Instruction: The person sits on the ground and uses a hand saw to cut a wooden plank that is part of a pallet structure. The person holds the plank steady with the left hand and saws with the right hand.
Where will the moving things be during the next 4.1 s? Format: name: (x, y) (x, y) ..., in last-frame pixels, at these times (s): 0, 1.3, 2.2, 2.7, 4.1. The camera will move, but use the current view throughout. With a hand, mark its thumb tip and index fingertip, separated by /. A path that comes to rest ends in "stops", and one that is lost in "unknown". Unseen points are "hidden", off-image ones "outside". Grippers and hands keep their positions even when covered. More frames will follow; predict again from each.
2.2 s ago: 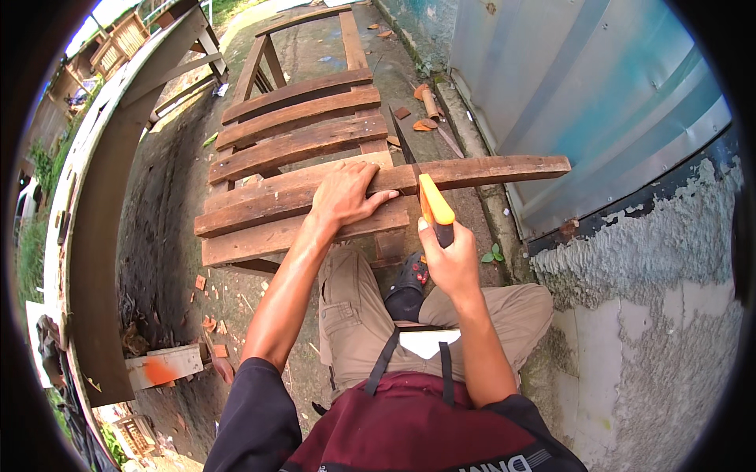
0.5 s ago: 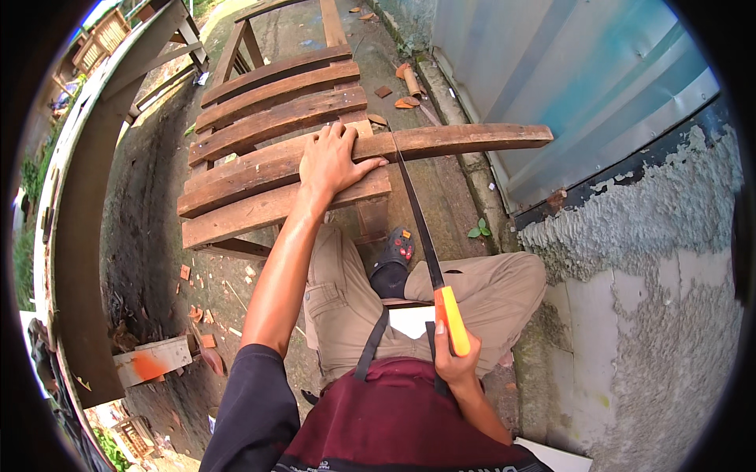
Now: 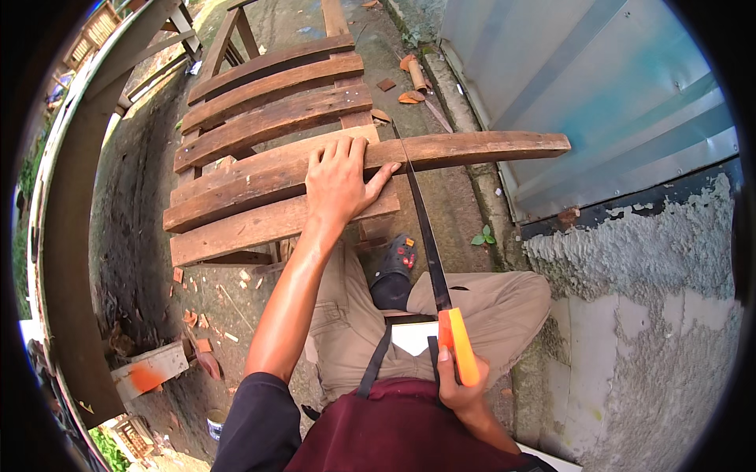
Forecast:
hand saw with yellow-orange handle: (437, 277) (412, 150) (431, 261) (437, 283) (457, 271)
long brown wooden plank: (369, 156) (379, 158) (380, 157) (377, 150) (370, 138)
left hand: (393, 165)/(361, 146) (397, 170)/(362, 146) (386, 169)/(354, 150) (385, 145)/(357, 135) (375, 106)/(352, 117)
right hand: (441, 353)/(441, 352) (421, 211)/(424, 232) (434, 311)/(432, 312) (443, 362)/(443, 366) (462, 352)/(459, 363)

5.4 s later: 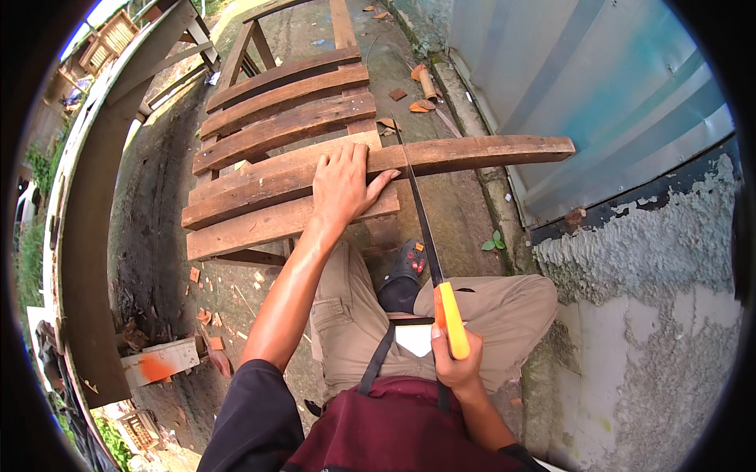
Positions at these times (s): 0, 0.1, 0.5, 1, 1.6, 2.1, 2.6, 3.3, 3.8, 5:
hand saw with yellow-orange handle: (432, 257) (432, 259) (441, 249) (426, 219) (418, 217) (414, 218) (418, 225) (415, 221) (419, 230) (410, 186)
left hand: (394, 174)/(360, 154) (395, 174)/(361, 156) (397, 168)/(363, 150) (398, 176)/(362, 160) (383, 175)/(352, 152) (381, 153)/(357, 154) (360, 134)/(337, 138) (374, 183)/(343, 152) (387, 181)/(345, 161) (387, 181)/(347, 162)
right hand: (435, 328)/(436, 336) (429, 334)/(432, 341) (447, 315)/(448, 324) (428, 284)/(428, 293) (412, 281)/(417, 297) (417, 278)/(421, 288) (415, 282)/(420, 295) (417, 273)/(420, 282) (417, 290)/(423, 296) (418, 250)/(420, 264)

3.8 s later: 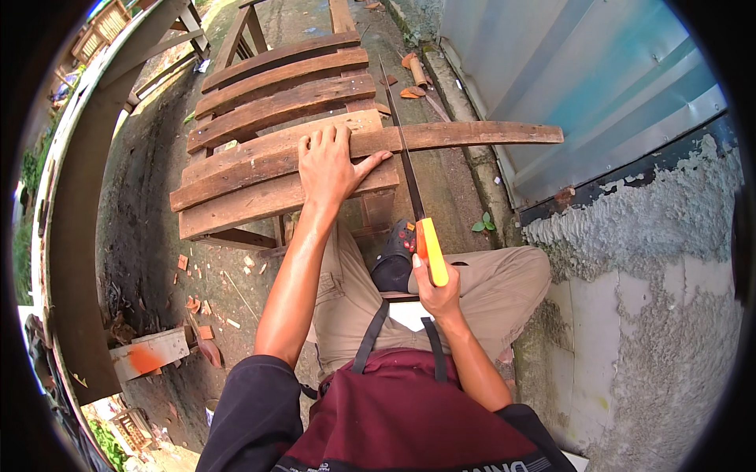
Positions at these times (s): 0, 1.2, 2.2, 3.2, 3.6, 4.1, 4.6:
hand saw with yellow-orange handle: (416, 203) (409, 158) (428, 234) (411, 155) (419, 196) (430, 269) (434, 259)
right hand: (415, 263)/(421, 270) (417, 220)/(419, 234) (430, 291)/(428, 285) (410, 217)/(410, 225) (423, 257)/(424, 269) (432, 334)/(430, 335) (435, 323)/(434, 326)

